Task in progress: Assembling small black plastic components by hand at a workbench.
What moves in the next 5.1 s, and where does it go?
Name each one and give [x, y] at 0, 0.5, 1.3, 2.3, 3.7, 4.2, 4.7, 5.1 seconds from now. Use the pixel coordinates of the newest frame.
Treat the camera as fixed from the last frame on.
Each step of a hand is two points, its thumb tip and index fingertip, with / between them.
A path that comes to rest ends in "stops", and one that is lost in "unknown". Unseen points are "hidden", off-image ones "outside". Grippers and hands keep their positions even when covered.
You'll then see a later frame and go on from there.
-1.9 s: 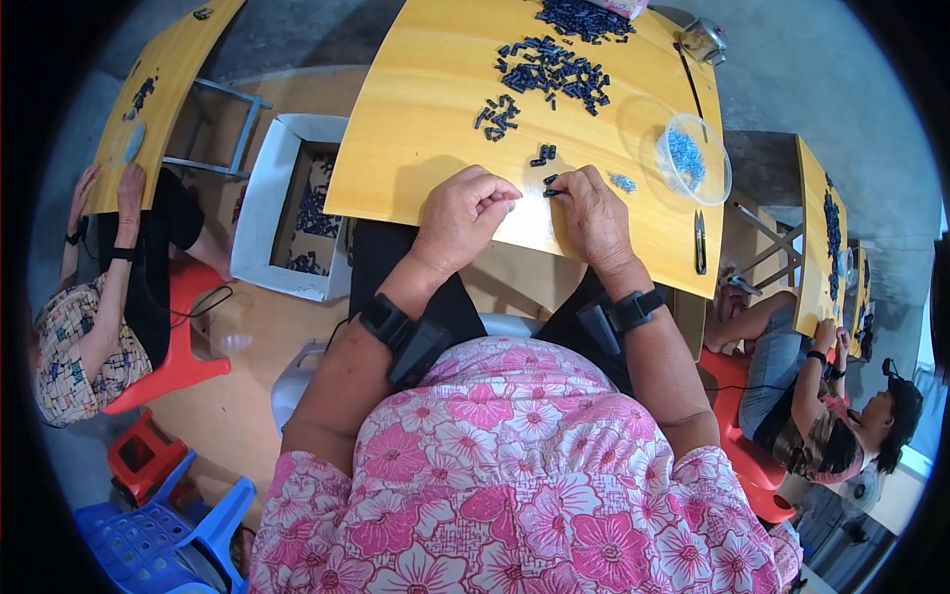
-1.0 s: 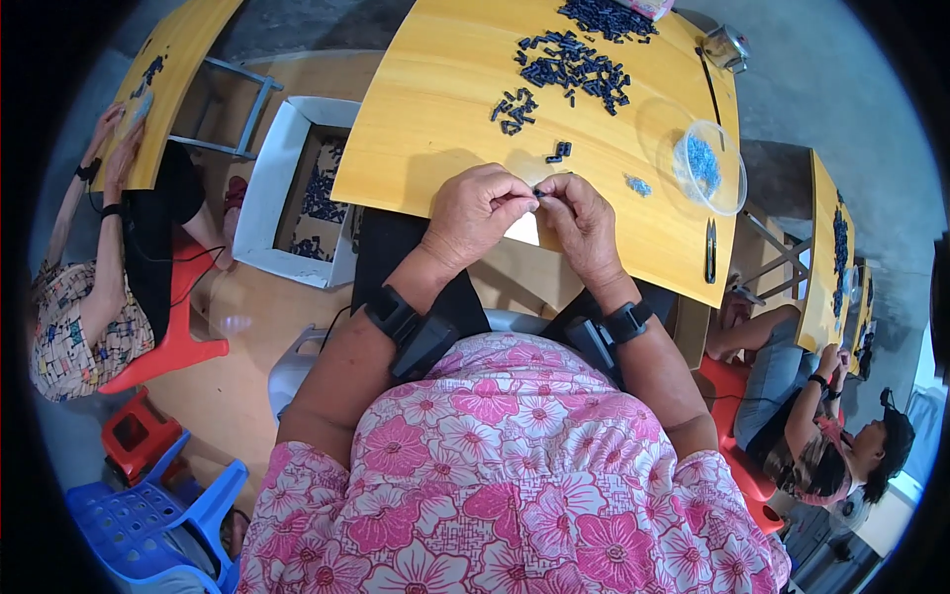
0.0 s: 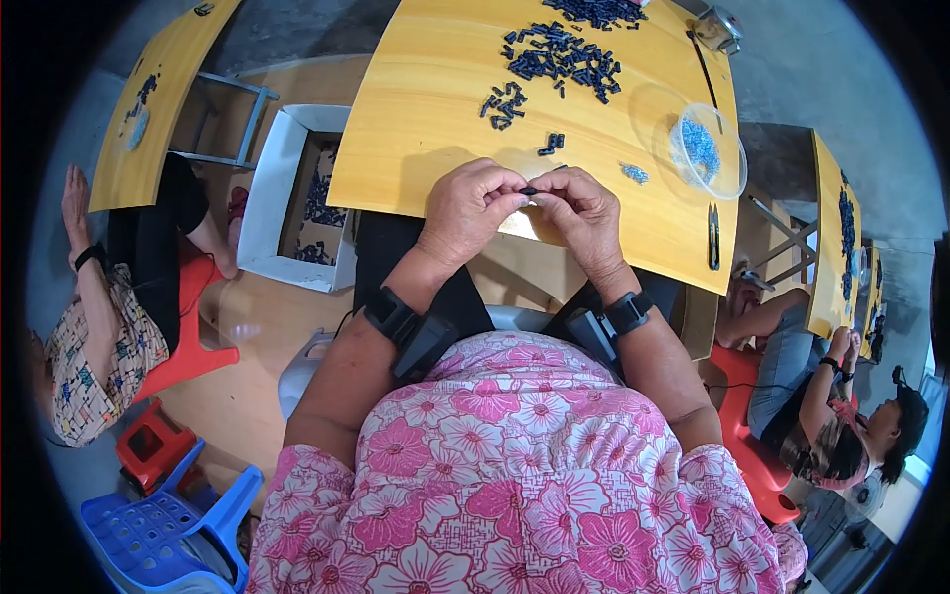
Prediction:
right hand: [538, 197]/[537, 186] [538, 198]/[540, 191] [532, 199]/[526, 187] [599, 181]/[598, 176] [640, 165]/[638, 159] [634, 154]/[632, 153] [622, 153]/[620, 148] [550, 193]/[548, 185]

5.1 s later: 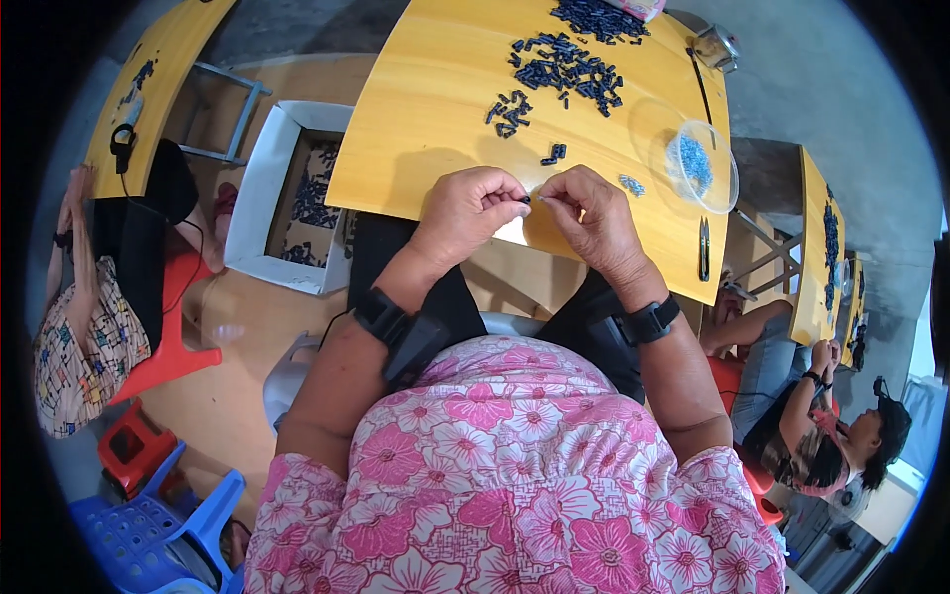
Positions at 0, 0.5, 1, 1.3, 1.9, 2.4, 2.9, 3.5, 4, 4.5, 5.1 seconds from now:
black plastic tube housing: [525, 199] [525, 200] [525, 200] [526, 197] [528, 193] [524, 191] [527, 194] [530, 198] [529, 194] [495, 189] [531, 253]
small black plastic cap: hidden hidden hidden hidden hidden hidden hidden hidden hidden [500, 138] [540, 197]
left hand: [519, 207]/[516, 201] [522, 209]/[517, 201] [522, 209]/[518, 200] [521, 208]/[515, 201] [518, 204]/[515, 199] [517, 198]/[514, 196] [520, 202]/[519, 196] [526, 204]/[522, 196] [527, 202]/[519, 195] [501, 205]/[499, 196] [529, 265]/[529, 255]
right hand: [550, 203]/[548, 195] [543, 205]/[541, 196] [546, 202]/[536, 195] [536, 213]/[531, 203] [539, 195]/[533, 184] [537, 200]/[531, 191] [533, 207]/[531, 197] [511, 122]/[502, 116] [502, 117]/[495, 113] [512, 141]/[505, 136] [542, 247]/[538, 239]

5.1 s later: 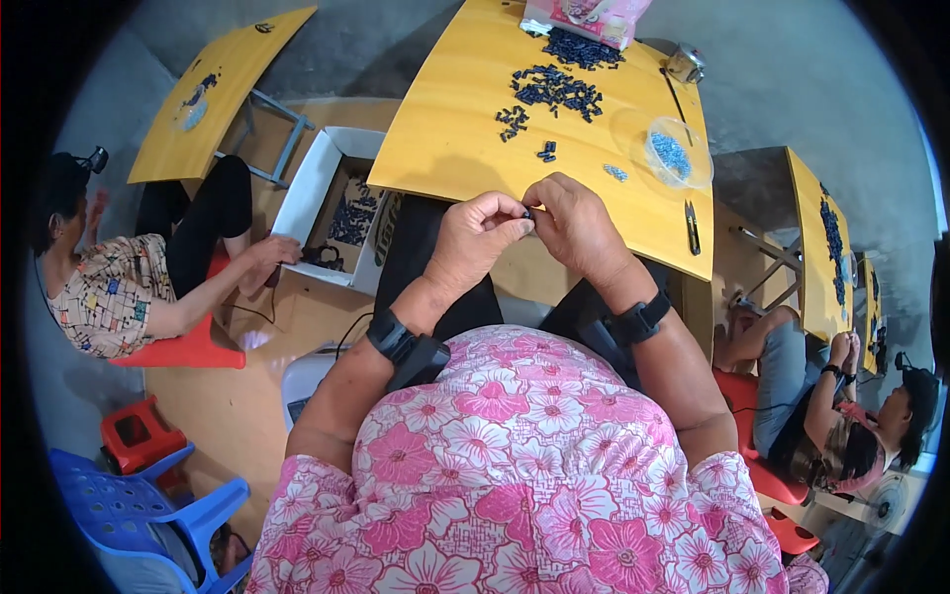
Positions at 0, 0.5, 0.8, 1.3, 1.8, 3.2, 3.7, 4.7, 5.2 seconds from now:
black plastic tube housing: [527, 215] [557, 216] [571, 218] [547, 213] [556, 218] [566, 230] [565, 235] stops
small black plastic cap: [532, 172] [565, 211] [578, 215] [569, 213] hidden [576, 224] [572, 228] hidden hidden
left hand: [526, 224]/[526, 218] [554, 222]/[558, 218] [567, 224]/[571, 222] [545, 220]/[551, 218] [556, 228]/[557, 219] [564, 242]/[561, 236] [563, 247]/[558, 241] [557, 250]/[554, 244] [555, 248]/[554, 245]
right hand: [536, 210]/[532, 204] [569, 219]/[565, 204] [581, 224]/[578, 210] [570, 222]/[571, 216] [561, 234]/[562, 232] [585, 226]/[576, 215] [581, 232]/[573, 221] [574, 231]/[567, 229] [572, 230]/[566, 232]

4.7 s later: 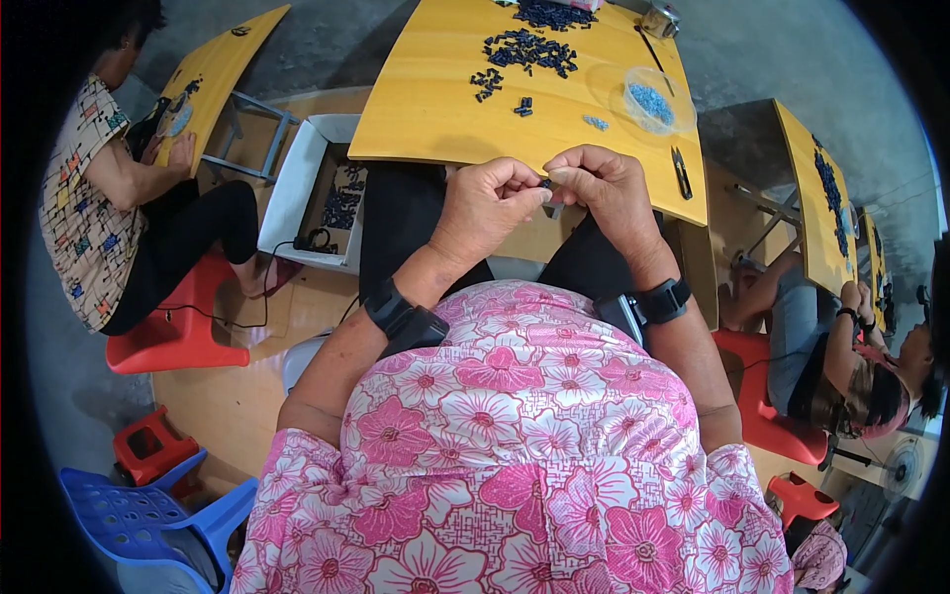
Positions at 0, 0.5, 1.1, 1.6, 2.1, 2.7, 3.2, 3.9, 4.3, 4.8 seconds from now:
left hand: [541, 194]/[538, 190] [539, 193]/[539, 191] [540, 193]/[537, 192] [538, 198]/[536, 197] [536, 195]/[537, 193] [534, 197]/[537, 195] [535, 194]/[538, 193] [529, 189]/[530, 180] [528, 192]/[530, 171] [544, 196]/[544, 169]
right hand: [556, 173]/[549, 172] [554, 171]/[548, 174] [552, 170]/[550, 173] [550, 175]/[545, 181] [543, 174]/[536, 178] [547, 174]/[534, 179] [550, 173]/[533, 180] [544, 166]/[530, 194] [540, 171]/[529, 189] [535, 193]/[528, 182]

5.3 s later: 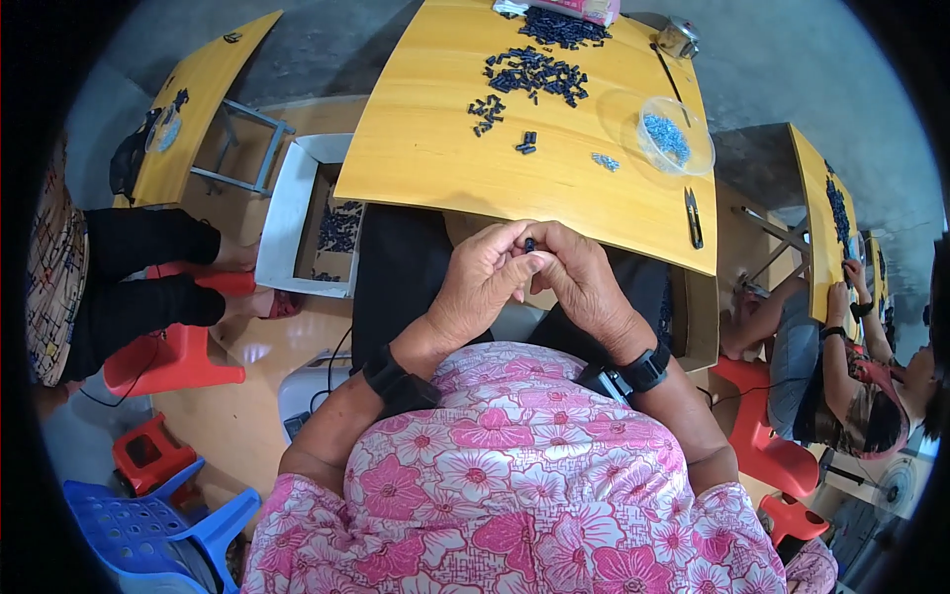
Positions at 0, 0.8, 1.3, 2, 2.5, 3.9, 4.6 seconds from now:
left hand: [539, 259]/[544, 232] [504, 254]/[515, 229] [513, 251]/[527, 232] [536, 248]/[559, 233] [563, 255]/[581, 246] [567, 261]/[583, 254] [565, 260]/[581, 253]
right hand: [532, 256]/[525, 242] [743, 293]/[743, 283] [704, 285]/[707, 278] [621, 185]/[623, 175] [619, 194]/[620, 188] [620, 186]/[620, 185] [614, 195]/[611, 188]

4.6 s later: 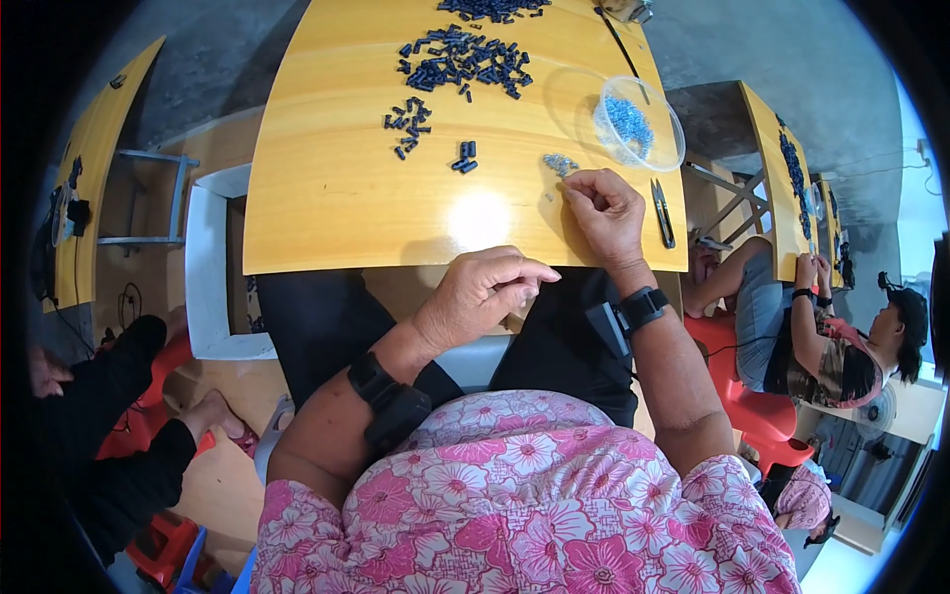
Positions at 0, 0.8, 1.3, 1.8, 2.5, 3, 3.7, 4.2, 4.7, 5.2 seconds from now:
black plastic tube housing: [469, 166] [469, 166] [469, 166] [470, 175] [473, 184] [479, 183] [468, 211] [475, 221] [488, 235] [487, 227]
tiny light blue insert: [560, 186] [492, 181] stops
left hand: [529, 290]/[547, 281] [521, 282]/[541, 262] [493, 250]/[503, 239] [497, 248]/[504, 237] [495, 249]/[502, 236] [484, 232]/[480, 207] [475, 220]/[469, 206] [480, 227]/[473, 214] [490, 244]/[485, 232] [493, 238]/[487, 229]
right hand: [571, 194]/[567, 186] [551, 217]/[545, 196] [513, 191]/[511, 179] [494, 174]/[487, 164] [491, 189]/[479, 177] [489, 195]/[483, 179] [487, 210]/[481, 207] [496, 226]/[470, 204] [511, 239]/[493, 227] [521, 205]/[513, 182]

